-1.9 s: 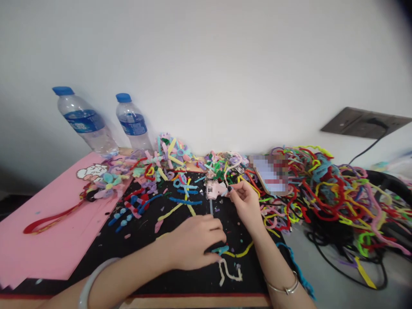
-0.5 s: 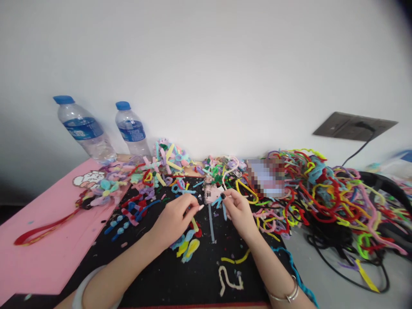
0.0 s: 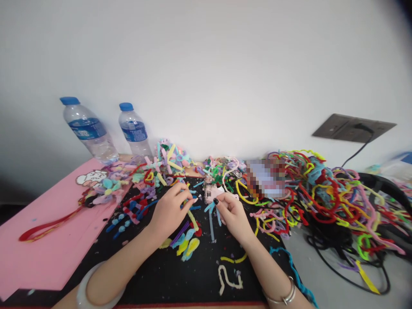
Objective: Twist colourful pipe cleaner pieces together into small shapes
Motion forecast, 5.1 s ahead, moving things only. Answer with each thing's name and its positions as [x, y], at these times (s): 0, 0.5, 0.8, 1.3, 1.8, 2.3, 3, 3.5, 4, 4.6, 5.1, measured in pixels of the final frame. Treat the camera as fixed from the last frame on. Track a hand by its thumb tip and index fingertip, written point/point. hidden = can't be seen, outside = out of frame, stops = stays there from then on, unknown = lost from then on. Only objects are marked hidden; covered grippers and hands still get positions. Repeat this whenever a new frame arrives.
light blue pipe cleaner piece: [213, 208] [209, 211] [208, 206] [208, 207] [209, 211] [207, 207] [205, 210] [206, 212] [208, 204] [206, 207] [208, 214]
left hand: [192, 197]/[193, 200] [206, 211]/[207, 214] [203, 205]/[205, 205] [202, 203]/[205, 206] [205, 207]/[206, 214] [205, 204]/[203, 205] [207, 215]/[208, 209] [203, 214]/[205, 217] [201, 206]/[205, 211] [203, 207]/[203, 217] [206, 214]/[204, 224]
right hand: [216, 200]/[217, 205] [210, 206]/[211, 212] [211, 206]/[211, 210] [218, 200]/[222, 201] [214, 205]/[212, 206] [215, 206]/[208, 203] [210, 212]/[207, 211] [212, 209]/[210, 211] [212, 211]/[211, 198] [212, 209]/[211, 209] [212, 208]/[214, 209]

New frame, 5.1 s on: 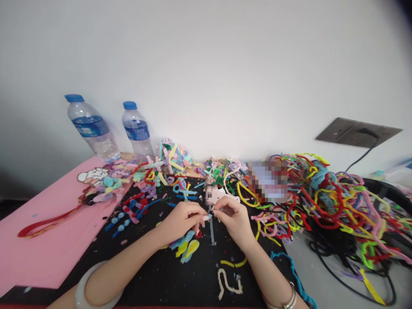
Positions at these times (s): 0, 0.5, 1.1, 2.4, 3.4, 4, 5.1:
light blue pipe cleaner piece: [209, 215] [208, 209] [207, 206] [212, 208] [210, 209] [205, 202] [206, 201]
left hand: [207, 215]/[205, 226] [205, 209]/[203, 220] [205, 206]/[201, 217] [203, 212]/[201, 226] [203, 210]/[206, 219] [199, 206]/[204, 214] [204, 202]/[206, 206]
right hand: [213, 210]/[215, 211] [212, 206]/[214, 208] [211, 211]/[210, 214] [213, 209]/[218, 217] [213, 209]/[216, 217] [212, 211]/[211, 217] [216, 206]/[216, 201]

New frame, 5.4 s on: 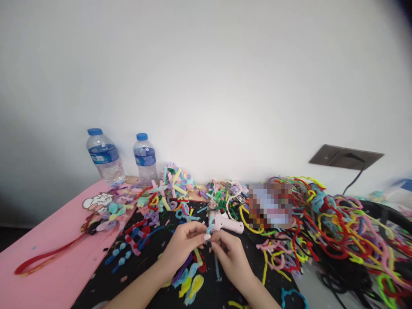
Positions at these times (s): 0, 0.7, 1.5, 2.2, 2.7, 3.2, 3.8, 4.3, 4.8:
light blue pipe cleaner piece: [209, 230] [205, 233] [203, 237] [205, 235] [207, 247] [209, 248] [209, 257] [210, 241] [208, 236]
left hand: [211, 234]/[209, 234] [210, 232]/[204, 234] [208, 231]/[201, 238] [209, 232]/[208, 235] [210, 236]/[208, 244] [210, 240]/[205, 244] [216, 256]/[214, 242] [211, 242]/[210, 233] [207, 234]/[207, 225]
right hand: [212, 242]/[213, 250] [215, 234]/[217, 248] [215, 238]/[217, 252] [212, 235]/[215, 245] [211, 237]/[215, 247] [214, 235]/[213, 241] [216, 239]/[215, 233] [215, 238]/[220, 248] [212, 240]/[215, 249]

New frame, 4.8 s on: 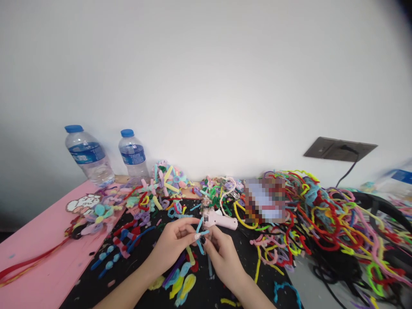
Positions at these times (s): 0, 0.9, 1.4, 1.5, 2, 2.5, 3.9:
light blue pipe cleaner piece: [200, 234] [200, 236] [198, 231] [199, 231] [201, 234] [204, 239] [199, 244]
left hand: [199, 233]/[200, 223] [203, 234]/[199, 240] [202, 230]/[195, 236] [202, 230]/[196, 237] [206, 237]/[198, 247] [206, 239]/[199, 247] [195, 242]/[196, 251]
right hand: [204, 239]/[208, 248] [207, 239]/[209, 250] [198, 242]/[201, 238] [202, 236]/[203, 236] [203, 234]/[207, 234] [207, 230]/[210, 235] [205, 241]/[206, 248]

